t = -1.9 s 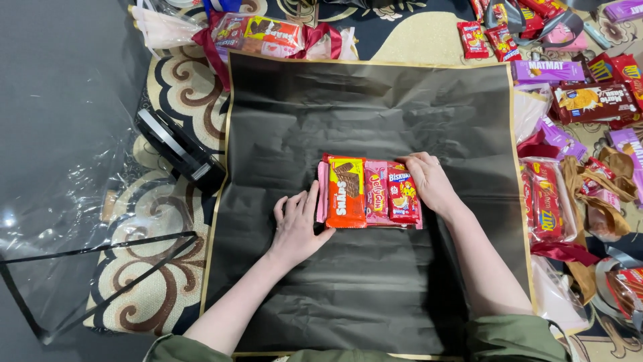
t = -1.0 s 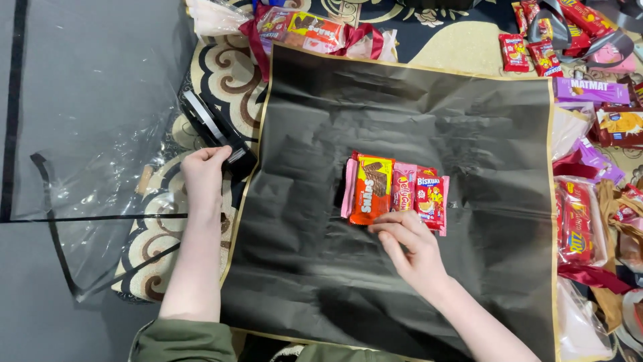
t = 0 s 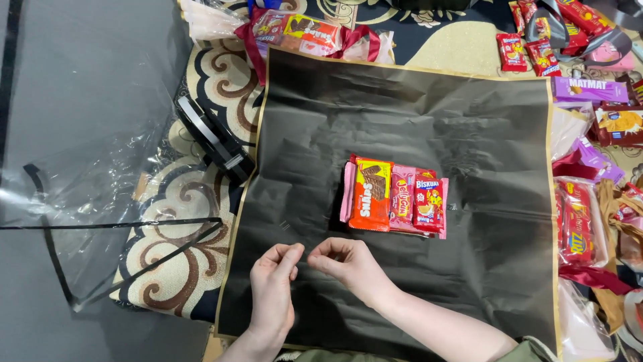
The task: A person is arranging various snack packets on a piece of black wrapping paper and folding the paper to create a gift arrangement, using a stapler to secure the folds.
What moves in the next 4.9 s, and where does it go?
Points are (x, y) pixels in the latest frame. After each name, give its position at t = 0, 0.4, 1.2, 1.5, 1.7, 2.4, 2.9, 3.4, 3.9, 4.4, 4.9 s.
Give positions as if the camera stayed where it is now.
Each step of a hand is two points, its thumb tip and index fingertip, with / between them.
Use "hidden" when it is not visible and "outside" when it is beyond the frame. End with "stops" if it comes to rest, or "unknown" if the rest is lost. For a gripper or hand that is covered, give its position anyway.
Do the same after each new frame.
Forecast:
strip of clear tape: (271, 208) (270, 210) (287, 230) (287, 233) (286, 234) (285, 235) (313, 234) (380, 209) (380, 209) (386, 201) (373, 220)
left hand: (300, 247)/(296, 256) (300, 249)/(297, 258) (236, 172)/(236, 177) (236, 169)/(238, 170) (236, 168)/(238, 170) (237, 168)/(238, 169) (265, 164)/(264, 161) (381, 133)/(382, 131) (373, 147)/(369, 139) (375, 151)/(374, 152) (371, 156)/(371, 160)
right hand: (307, 258)/(312, 265) (307, 254)/(309, 255) (336, 289)/(339, 294) (332, 288)/(336, 297) (329, 289)/(333, 297) (325, 295)/(330, 300) (354, 307)/(360, 312) (377, 280)/(376, 284) (389, 278)/(385, 279) (401, 250)/(396, 252) (373, 278)/(373, 285)

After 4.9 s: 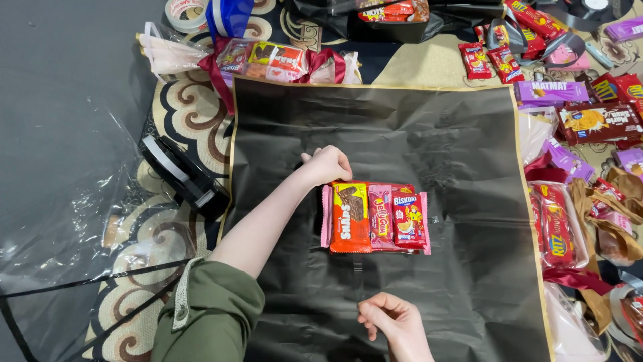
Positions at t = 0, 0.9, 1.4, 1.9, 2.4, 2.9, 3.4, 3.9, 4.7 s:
left hand: (349, 177)/(349, 180) (335, 194)/(345, 196) (338, 283)/(353, 278) (329, 279)/(348, 265) (337, 285)/(349, 270) (338, 282)/(350, 268) (341, 280)/(352, 263) (346, 286)/(356, 262) (190, 191)/(199, 203)
right hand: (360, 306)/(361, 313) (357, 303)/(357, 308) (362, 302)/(360, 305) (362, 292)/(349, 287) (363, 290)/(351, 283) (363, 292)/(350, 282) (370, 282)/(356, 276) (374, 254)/(372, 225) (352, 287)/(345, 271)

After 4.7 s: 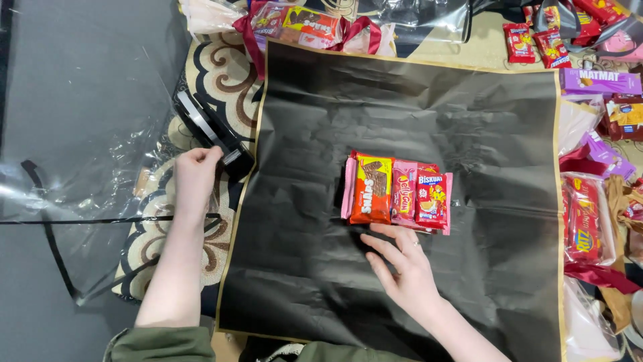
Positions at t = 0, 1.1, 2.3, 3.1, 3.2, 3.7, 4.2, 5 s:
strip of clear tape: hidden (275, 209) (284, 217) (384, 206) (418, 207) (440, 204) (433, 206) (430, 208)
left hand: (220, 148)/(227, 160) (303, 248)/(299, 262) (240, 162)/(242, 171) (368, 136)/(367, 131) (416, 132)/(417, 127) (448, 135)/(444, 131) (431, 141)/(432, 141) (420, 159)/(418, 158)
right hand: (370, 254)/(364, 238) (308, 254)/(308, 249) (323, 265)/(325, 272) (398, 277)/(399, 287) (419, 277)/(419, 285) (436, 264)/(433, 271) (435, 262)/(431, 269) (437, 254)/(433, 263)

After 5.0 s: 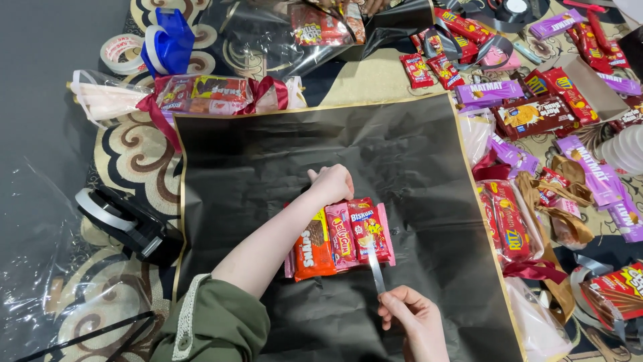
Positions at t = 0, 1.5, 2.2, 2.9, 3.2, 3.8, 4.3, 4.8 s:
left hand: (353, 197)/(350, 196) (361, 209)/(360, 208) (360, 200)/(354, 206) (343, 215)/(342, 212) (344, 213)/(342, 212) (333, 206)/(335, 201) (128, 238)/(132, 243) (163, 277)/(161, 292)
right hand: (382, 295)/(381, 305) (363, 279)/(366, 294) (361, 281)/(361, 302) (342, 279)/(342, 259) (343, 278)/(340, 258) (329, 274)/(339, 220) (335, 271)/(334, 237) (279, 319)/(270, 309)

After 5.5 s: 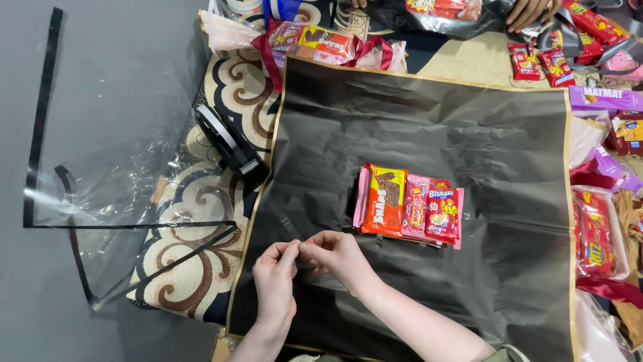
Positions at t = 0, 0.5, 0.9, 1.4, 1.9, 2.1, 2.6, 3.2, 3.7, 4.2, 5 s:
strip of clear tape: (278, 210) (281, 212) (281, 214) (292, 225) (302, 230) (355, 222) (417, 209) (410, 215) (410, 213) (410, 210) hidden
left hand: (296, 242)/(298, 253) (245, 183)/(251, 182) (251, 173)/(255, 175) (255, 174)/(255, 176) (269, 178)/(268, 174) (339, 157)/(337, 149) (423, 150)/(422, 147) (416, 175)/(412, 174) (418, 178)/(413, 174) (413, 179)/(415, 176) (432, 176)/(411, 182)
right hand: (300, 245)/(304, 253) (306, 247)/(308, 257) (306, 250)/(308, 260) (326, 275)/(328, 285) (331, 285)/(334, 295) (372, 289)/(371, 298) (415, 268)/(407, 272) (406, 261)/(400, 271) (408, 256)/(403, 266) (405, 246)/(406, 262) (405, 264)/(406, 244)

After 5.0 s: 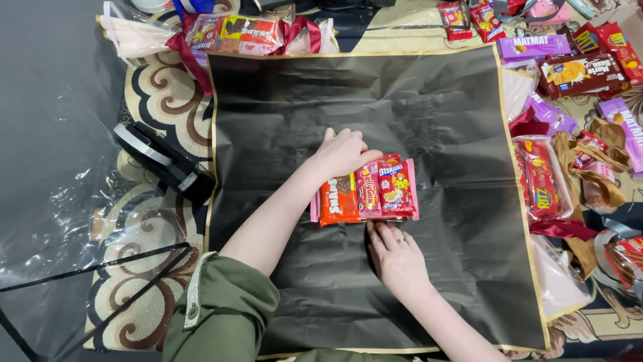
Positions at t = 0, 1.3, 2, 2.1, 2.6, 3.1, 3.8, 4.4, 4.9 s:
left hand: (381, 153)/(364, 162) (294, 181)/(305, 191) (314, 223)/(305, 196) (320, 226)/(307, 197) stops
right hand: (371, 244)/(369, 225) (426, 184)/(409, 170) (424, 237)/(414, 223) (414, 243)/(401, 231) (404, 243)/(385, 219) (390, 241)/(372, 224) (374, 243)/(356, 226) (445, 211)/(419, 211) (423, 211)/(415, 197)

